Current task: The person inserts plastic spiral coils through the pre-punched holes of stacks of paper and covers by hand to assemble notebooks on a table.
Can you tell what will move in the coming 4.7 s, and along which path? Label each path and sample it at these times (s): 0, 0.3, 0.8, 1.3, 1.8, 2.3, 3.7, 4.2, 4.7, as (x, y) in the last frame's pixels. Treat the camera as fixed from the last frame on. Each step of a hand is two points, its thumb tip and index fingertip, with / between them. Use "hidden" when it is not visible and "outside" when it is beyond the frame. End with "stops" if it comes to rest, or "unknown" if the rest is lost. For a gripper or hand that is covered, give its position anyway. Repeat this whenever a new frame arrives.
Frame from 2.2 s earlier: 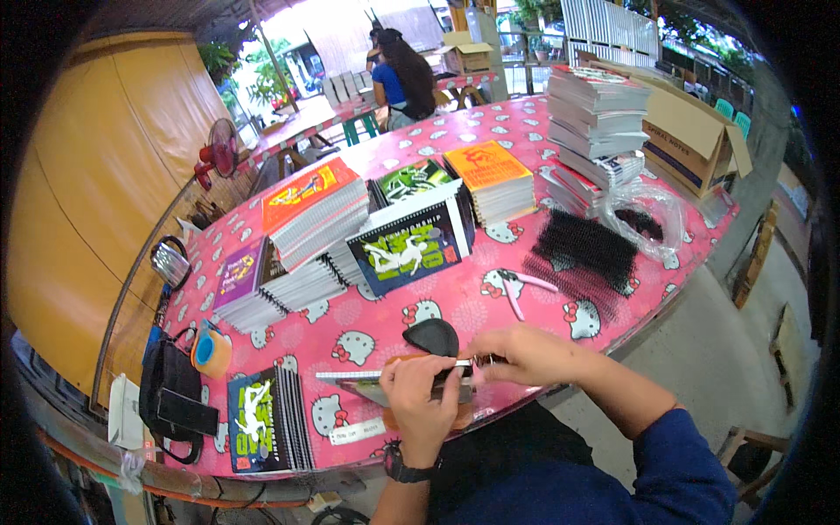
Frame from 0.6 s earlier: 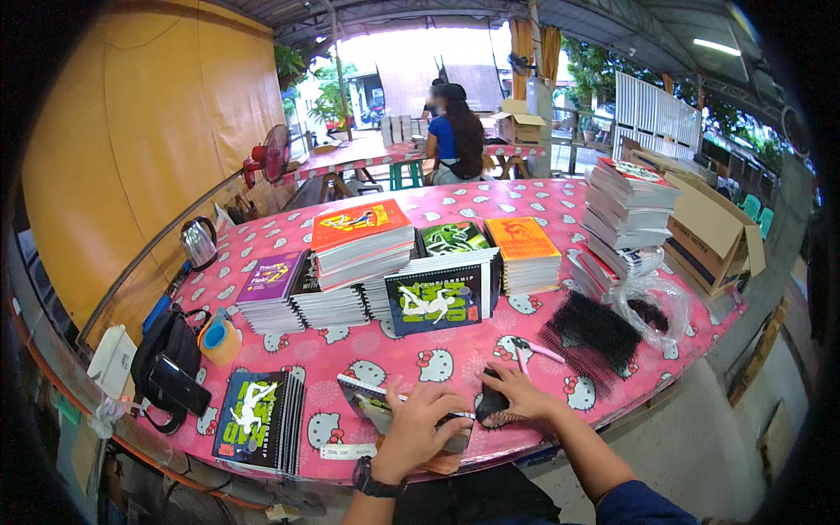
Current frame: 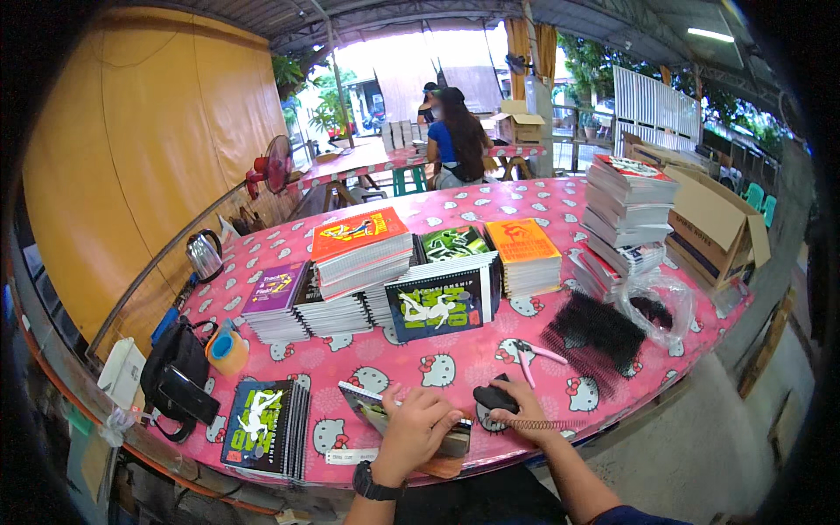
blue and green badminton notebook: (377, 412) (377, 413) (421, 421) (416, 421) (416, 424) (420, 420) (440, 414) (460, 411) (468, 428)
black spiral coil: (528, 424) (528, 424) (528, 424) (511, 413) (511, 418) (475, 415) (436, 405) (456, 405) (460, 418)
black curved rubber pad: (495, 398) (480, 390) (474, 396) (469, 393) (460, 395) (447, 395) (397, 377) (440, 375) (440, 375)
left hand: (461, 420)/(455, 413) (462, 417)/(456, 411) (450, 418)/(439, 409) (441, 425)/(425, 416) (436, 425)/(407, 380) (387, 409)/(357, 380) (364, 400)/(361, 384) (393, 391)/(392, 374) (447, 409)/(440, 404)
right hand: (486, 418)/(492, 386) (507, 387)/(470, 383) (513, 382)/(468, 387) (478, 396)/(462, 396) (469, 402)/(452, 395) (453, 392)/(435, 390) (397, 378)/(391, 376) (468, 384)/(462, 350) (448, 414)/(462, 400)

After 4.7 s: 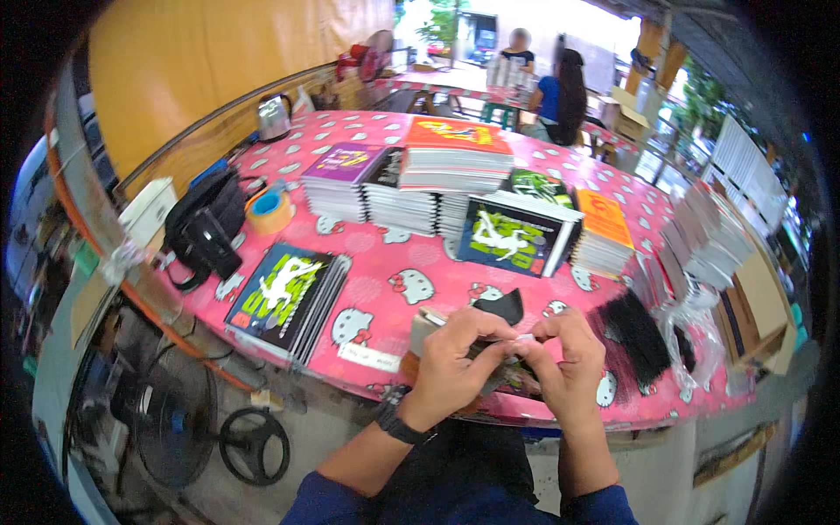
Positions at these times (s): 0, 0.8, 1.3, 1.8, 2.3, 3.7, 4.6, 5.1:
blue and green badminton notebook: (509, 370) (274, 252) (278, 299) (272, 292) (272, 292) (272, 292) (280, 296) (276, 288)
black spiral coil: (525, 354) (233, 220) (246, 286) (242, 281) stops
blue and green badminton notebook: (507, 238) (507, 238) (507, 238) (505, 232) (472, 310) (463, 325) stops
left hand: (509, 342)/(504, 333) (205, 283)/(202, 274) (226, 319)/(221, 308) (251, 314)/(215, 304) (425, 298)/(407, 266) (274, 321)/(276, 303) (215, 320)/(230, 302) (209, 325)/(222, 314)
right hand: (510, 346)/(529, 337) (560, 318)/(574, 292) (528, 266)/(531, 253) (526, 210)/(530, 204) (534, 353)/(552, 317) (455, 387)/(461, 366) (334, 251)/(328, 255) (329, 299)/(337, 276)

